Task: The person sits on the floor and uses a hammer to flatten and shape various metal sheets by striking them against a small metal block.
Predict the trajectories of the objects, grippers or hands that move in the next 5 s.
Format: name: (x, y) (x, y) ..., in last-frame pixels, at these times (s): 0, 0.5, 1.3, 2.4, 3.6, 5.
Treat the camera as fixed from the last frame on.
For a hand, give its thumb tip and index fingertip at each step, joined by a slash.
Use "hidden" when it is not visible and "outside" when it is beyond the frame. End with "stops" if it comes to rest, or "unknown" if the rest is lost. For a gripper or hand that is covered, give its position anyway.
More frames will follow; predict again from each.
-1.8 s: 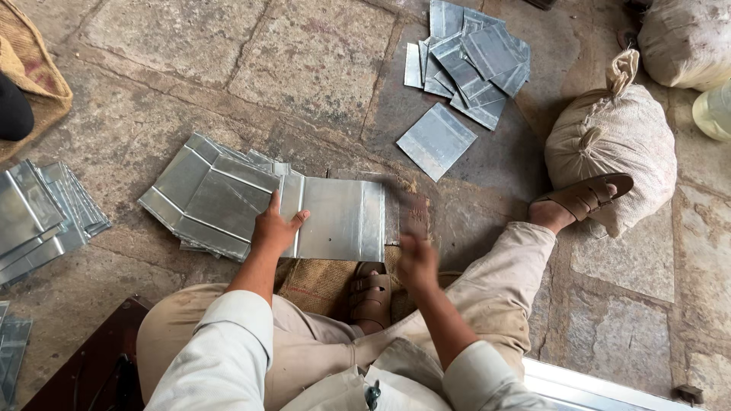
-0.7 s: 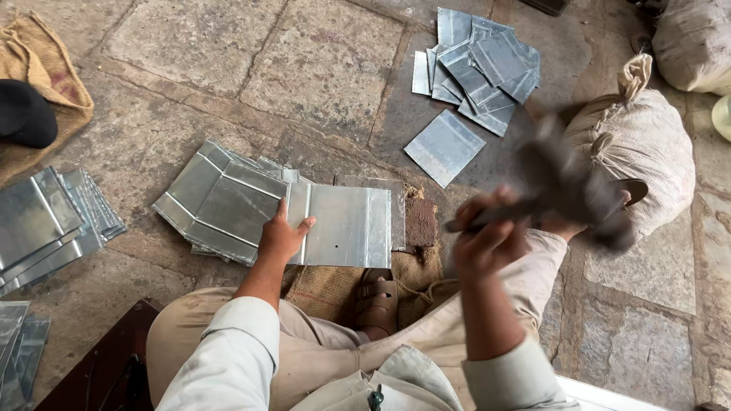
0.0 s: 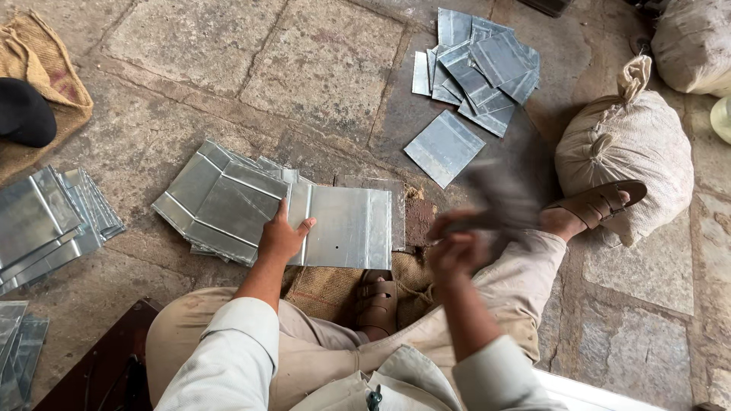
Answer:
hammer: (491, 215) (491, 150) (413, 199) (455, 192) (497, 189) (419, 244)
creased metal sheet with a small hole: (338, 227) (338, 228) (337, 228) (339, 226) (337, 217) (327, 210)
left hand: (315, 221)/(281, 198) (315, 222)/(282, 199) (311, 224)/(280, 203) (313, 218)/(280, 198) (309, 212)/(279, 195) (297, 207)/(266, 197)
right hand: (459, 235)/(446, 221) (472, 198)/(464, 183) (410, 217)/(408, 218) (443, 233)/(436, 225) (475, 239)/(469, 222) (419, 264)/(414, 260)

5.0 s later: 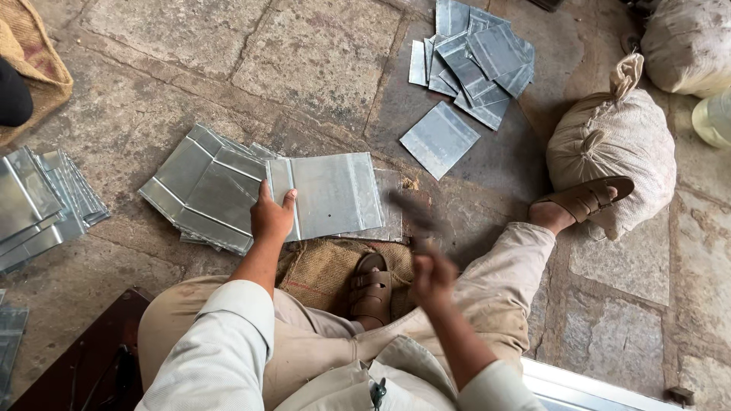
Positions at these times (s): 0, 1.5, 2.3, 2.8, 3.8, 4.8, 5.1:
hammer: (420, 232) (419, 232) (428, 249) (430, 250) (443, 245) (478, 193) (458, 250)
creased metal sheet with a small hole: (326, 196) (319, 188) (357, 198) (342, 201) (335, 209) (332, 197) (334, 193)
left hand: (296, 192)/(263, 181) (284, 189)/(258, 179) (384, 164)/(363, 138) (402, 206)/(383, 179) (290, 201)/(285, 202) (308, 196)/(271, 184) (310, 195)/(274, 182)
right hand: (420, 251)/(414, 247) (423, 256)/(416, 262) (425, 263)/(416, 268) (425, 269)/(422, 276) (437, 261)/(436, 262) (459, 224)/(459, 222) (413, 251)/(410, 252)

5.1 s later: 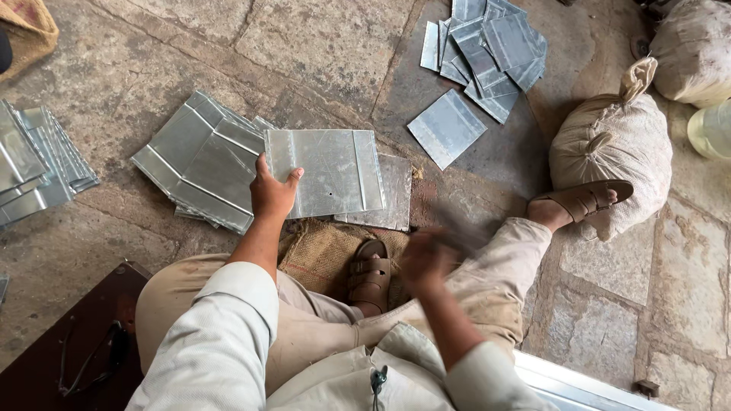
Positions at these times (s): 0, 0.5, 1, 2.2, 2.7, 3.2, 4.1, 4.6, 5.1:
hammer: (451, 236) (563, 265) (525, 190) (462, 192) (390, 214) (397, 223) (480, 169) (397, 196) (391, 214)
right hand: (407, 235)/(403, 236) (496, 262)/(485, 241) (486, 234)/(484, 214) (450, 223)/(435, 237) (402, 233)/(399, 253) (392, 248)/(394, 250) (465, 214)/(450, 232) (409, 223)/(405, 246) (408, 239)/(402, 251)

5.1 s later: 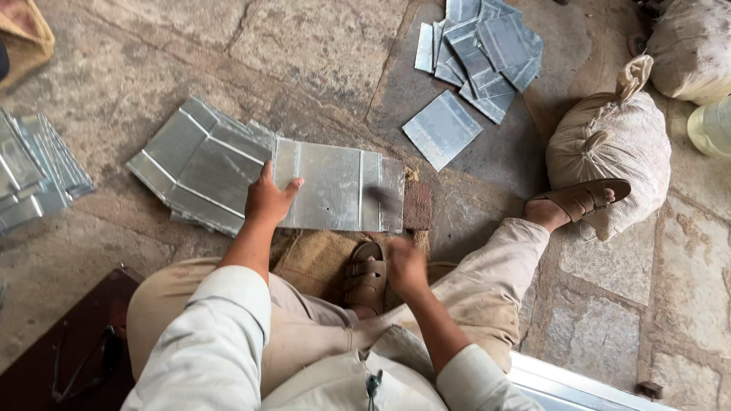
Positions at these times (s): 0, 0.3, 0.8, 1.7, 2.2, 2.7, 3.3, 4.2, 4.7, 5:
hammer: (391, 215) (511, 167) (395, 192) (638, 263) (498, 170) (393, 191) (393, 202) (546, 157) (426, 162) (559, 259)
right hand: (406, 240)/(401, 252) (493, 213)/(466, 225) (410, 223)/(403, 239) (551, 260)/(511, 237) (466, 208)/(452, 221) (402, 220)/(401, 233) (401, 224)/(400, 238) (499, 213)/(485, 204) (430, 201)/(422, 214) (490, 243)/(471, 224)

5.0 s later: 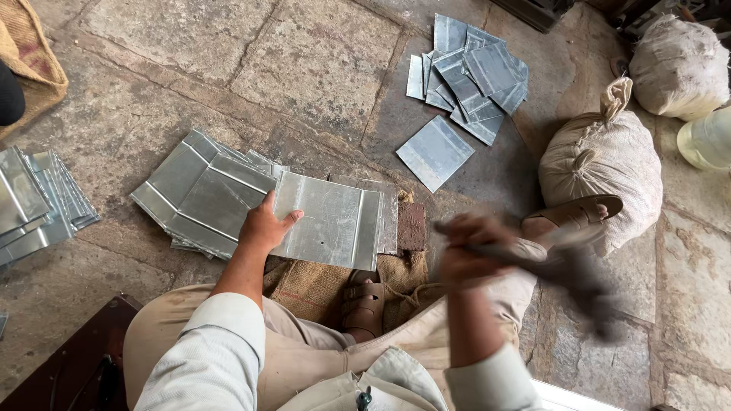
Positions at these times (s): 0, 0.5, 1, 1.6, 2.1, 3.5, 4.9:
hammer: (548, 269) (516, 163) (404, 179) (392, 195) (416, 209) (413, 225) (405, 209)
creased metal sheet with a small hole: (326, 221) (325, 222) (324, 224) (327, 221) (329, 221) (324, 217) (318, 206)
left hand: (303, 214)/(269, 190) (302, 216)/(270, 191) (301, 215)/(267, 192) (303, 214)/(273, 188) (305, 216)/(273, 190) (294, 204)/(274, 196) (285, 198)/(273, 189)
right hand: (480, 257)/(462, 239) (490, 218)/(469, 221) (413, 218)/(409, 231) (394, 227)/(401, 239) (410, 230)/(410, 231) (415, 251)/(410, 268) (404, 222)/(406, 217)

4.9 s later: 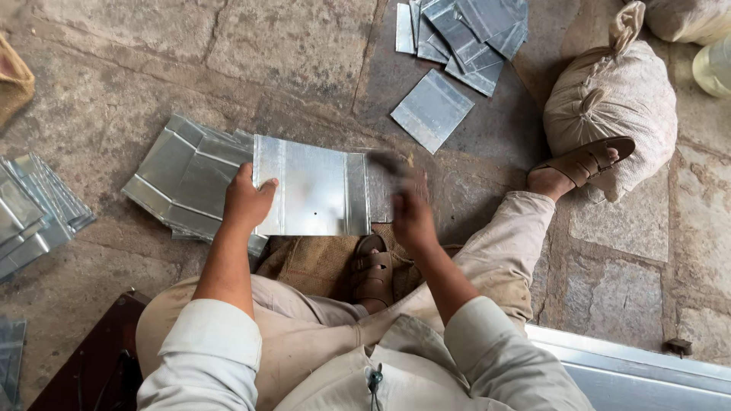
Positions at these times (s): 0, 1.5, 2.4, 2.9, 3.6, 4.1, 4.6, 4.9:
hammer: (400, 183) (438, 133) (402, 187) (445, 168) (405, 195) (455, 173) (459, 145) (382, 202)
left hand: (274, 183)/(262, 175) (270, 180)/(259, 174) (265, 176)/(258, 173) (262, 175)/(257, 172) (259, 173)/(253, 170) stops
right hand: (399, 197)/(402, 191) (434, 172)/(436, 161) (402, 203)/(403, 197) (427, 196)/(423, 196) (403, 208)/(401, 208) (435, 201)/(430, 196) (443, 190)/(437, 187) (392, 214)/(392, 209)

